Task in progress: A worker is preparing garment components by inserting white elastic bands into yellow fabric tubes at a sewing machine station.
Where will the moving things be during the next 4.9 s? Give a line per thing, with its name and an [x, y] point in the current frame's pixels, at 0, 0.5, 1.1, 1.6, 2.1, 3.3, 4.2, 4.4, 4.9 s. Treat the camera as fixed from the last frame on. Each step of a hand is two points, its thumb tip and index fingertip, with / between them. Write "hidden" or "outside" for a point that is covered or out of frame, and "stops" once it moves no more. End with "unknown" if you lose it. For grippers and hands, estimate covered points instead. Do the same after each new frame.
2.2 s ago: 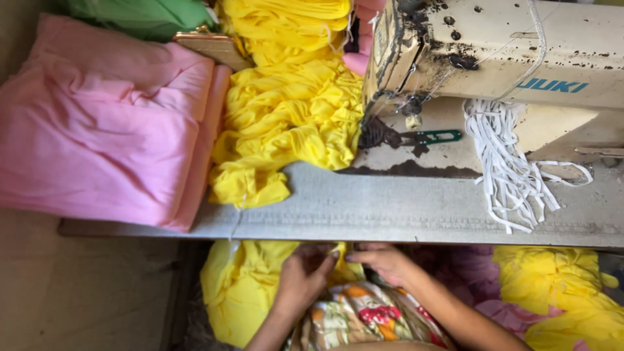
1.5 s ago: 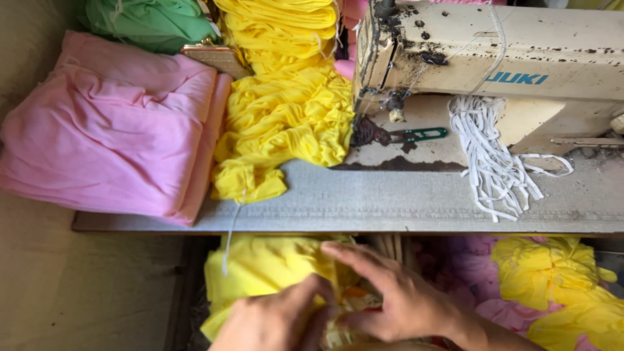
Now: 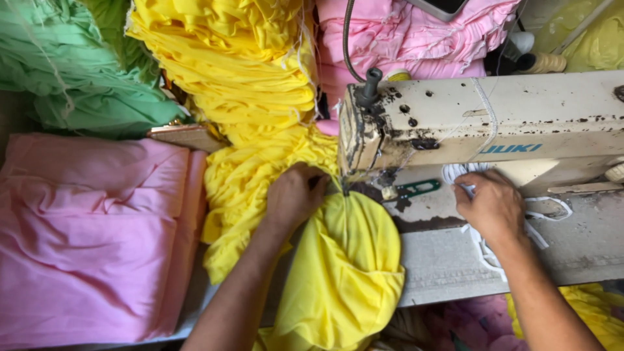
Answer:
yellow fabric garment piece: [343, 268] [345, 279] [345, 279] [345, 279] [345, 279] [349, 284] [350, 279] [347, 276] [352, 272]
white elastic band: hidden [430, 197] [337, 290] [302, 255] [335, 321] [353, 262] [350, 248] [352, 238] [355, 237]
left hand: [327, 179]/[325, 177] [362, 276]/[365, 252] [250, 327]/[260, 310] [190, 288]/[191, 273] [309, 293]/[308, 262] [344, 208]/[346, 202] [328, 217]/[343, 209] [331, 207]/[341, 201] [340, 202]/[342, 201]
right hand: [460, 190]/[459, 182] [436, 204]/[428, 203] [417, 275]/[413, 271] [416, 251]/[412, 238] [390, 282]/[383, 273] [358, 214]/[353, 211] [374, 215]/[357, 217] [374, 213]/[357, 214] [376, 210]/[361, 204]

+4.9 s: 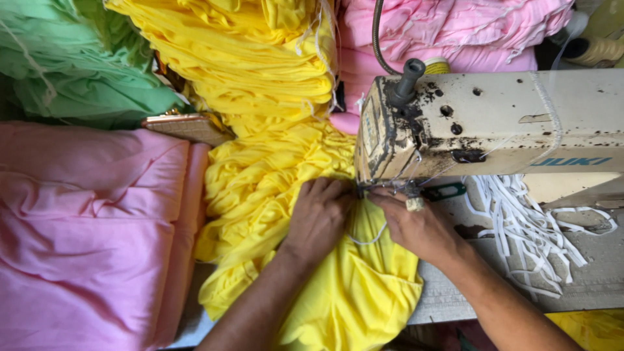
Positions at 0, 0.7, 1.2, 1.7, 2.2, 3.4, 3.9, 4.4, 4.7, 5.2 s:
yellow fabric garment piece: [361, 278] [373, 280] [339, 276] [336, 272] [335, 263] [335, 263] [338, 263] [305, 255] [284, 272] [303, 270]
bunch of gathered yellow garments: [268, 190] [268, 190] [268, 190] [268, 190] [262, 167] outside [596, 350] stops
white elastic band: [367, 242] [392, 213] [366, 217] [359, 219] [347, 226] [347, 226] [347, 226] [347, 226] [342, 296] [371, 256]
green thread snips: [444, 192] [444, 192] [444, 192] [390, 196] [431, 192] [457, 189] stops
left hand: [352, 204]/[354, 202] [397, 229]/[375, 188] [360, 219]/[366, 202] [361, 215]/[369, 209] [328, 200]/[338, 177] outside/[401, 333] [379, 345]/[353, 322] [262, 289]/[276, 276] [329, 240]/[346, 217] outside/[388, 317]
right hand: [391, 213]/[375, 206] outside/[604, 202] [424, 205]/[419, 196] [392, 208]/[406, 203] [420, 212]/[433, 183] outside [591, 326]/[583, 328] [362, 286]/[361, 286] [351, 326]/[352, 319] [386, 310]/[384, 262]

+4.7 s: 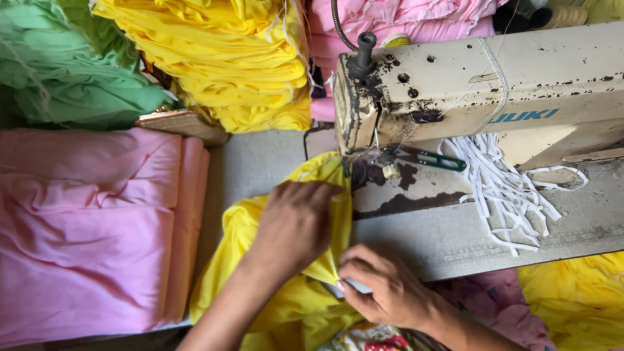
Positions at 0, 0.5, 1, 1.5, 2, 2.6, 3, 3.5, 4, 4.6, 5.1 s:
yellow fabric garment piece: [283, 253] [302, 252] [298, 246] [293, 247] [294, 235] [307, 249] [305, 245] [302, 242] [294, 235] [298, 236] [291, 237]
white elastic band: [333, 263] [360, 228] [343, 260] [344, 229] [315, 179] [365, 231] [341, 214] [343, 233] [333, 197] [349, 206] [352, 195]
left hand: [316, 212]/[331, 190] [367, 316]/[378, 279] [342, 239]/[338, 235] [336, 204]/[348, 189] [316, 226]/[312, 222] [374, 305]/[375, 281] [374, 283]/[356, 284] [342, 211]/[355, 198] [318, 222]/[312, 210] [368, 277]/[364, 270] [348, 233]/[348, 235]
right hand: [341, 285]/[343, 280] [376, 274]/[371, 232] [366, 282]/[358, 278] [369, 235]/[355, 234] [350, 223]/[339, 200] [383, 270]/[382, 263] [382, 282]/[374, 277] [368, 246]/[357, 241] [350, 221]/[340, 207] [383, 265]/[386, 276] [381, 260]/[380, 273]

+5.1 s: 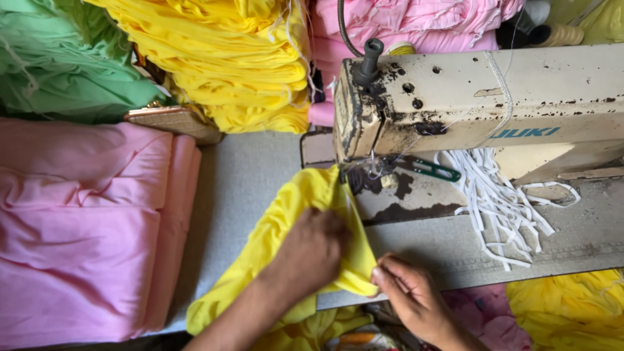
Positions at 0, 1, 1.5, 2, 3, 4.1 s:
yellow fabric garment piece: [283, 244] [293, 233] [292, 244] [287, 247] [280, 215] [255, 183]
left hand: [343, 244]/[343, 246] [337, 243]/[359, 225] [326, 214]/[317, 213] [359, 250]/[343, 260] [322, 248]/[324, 251] [321, 178]/[326, 169]
right hand: [376, 275]/[374, 287] [367, 289]/[357, 280] [360, 211]/[346, 205] [367, 311]/[364, 299] [356, 222]/[342, 224] [334, 223]/[321, 208]

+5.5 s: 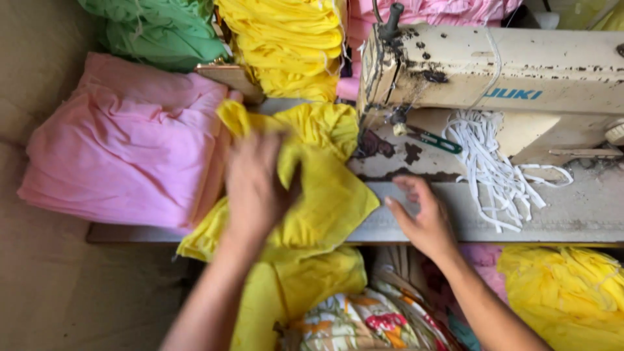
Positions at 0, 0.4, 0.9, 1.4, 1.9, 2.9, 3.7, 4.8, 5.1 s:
yellow fabric garment piece: [297, 205] [279, 208] [297, 250] [326, 236] [377, 238] [361, 203] [363, 181] stops
white elastic band: hidden hidden hidden hidden hidden [470, 131] [354, 209] [358, 226] [353, 226]
left hand: [298, 167]/[287, 137] [330, 249]/[323, 253] [307, 256]/[309, 258] [389, 301]/[396, 293] [352, 182]/[363, 177] [344, 137]/[350, 128] [271, 223]/[280, 213] [360, 206]/[364, 190] [356, 203]/[359, 184]
right hand: [388, 203]/[395, 184] [355, 217]/[353, 212] [340, 270]/[340, 229] [379, 327]/[382, 256] [385, 186]/[385, 188] [450, 126]/[458, 130] [433, 205]/[429, 201] [360, 221]/[363, 212] [359, 206]/[360, 197]

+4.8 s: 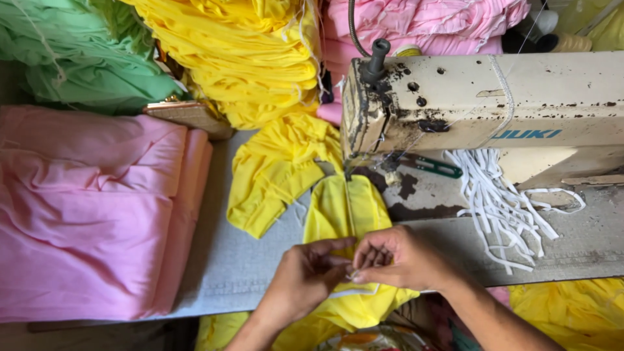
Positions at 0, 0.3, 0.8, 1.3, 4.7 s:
yellow fabric garment piece: [351, 234] [351, 234] [351, 234] [359, 249] [361, 248]
white elastic band: [353, 291] [347, 292] [358, 235] [360, 251] [378, 184]
left hand: [353, 269]/[357, 243] [348, 265]/[351, 234] [350, 190]/[352, 183] [349, 199]/[346, 190] [377, 201]/[361, 167]
right hand: [355, 282]/[357, 270] [352, 266]/[353, 257] [354, 192]/[354, 193] [354, 203]/[359, 197] unknown

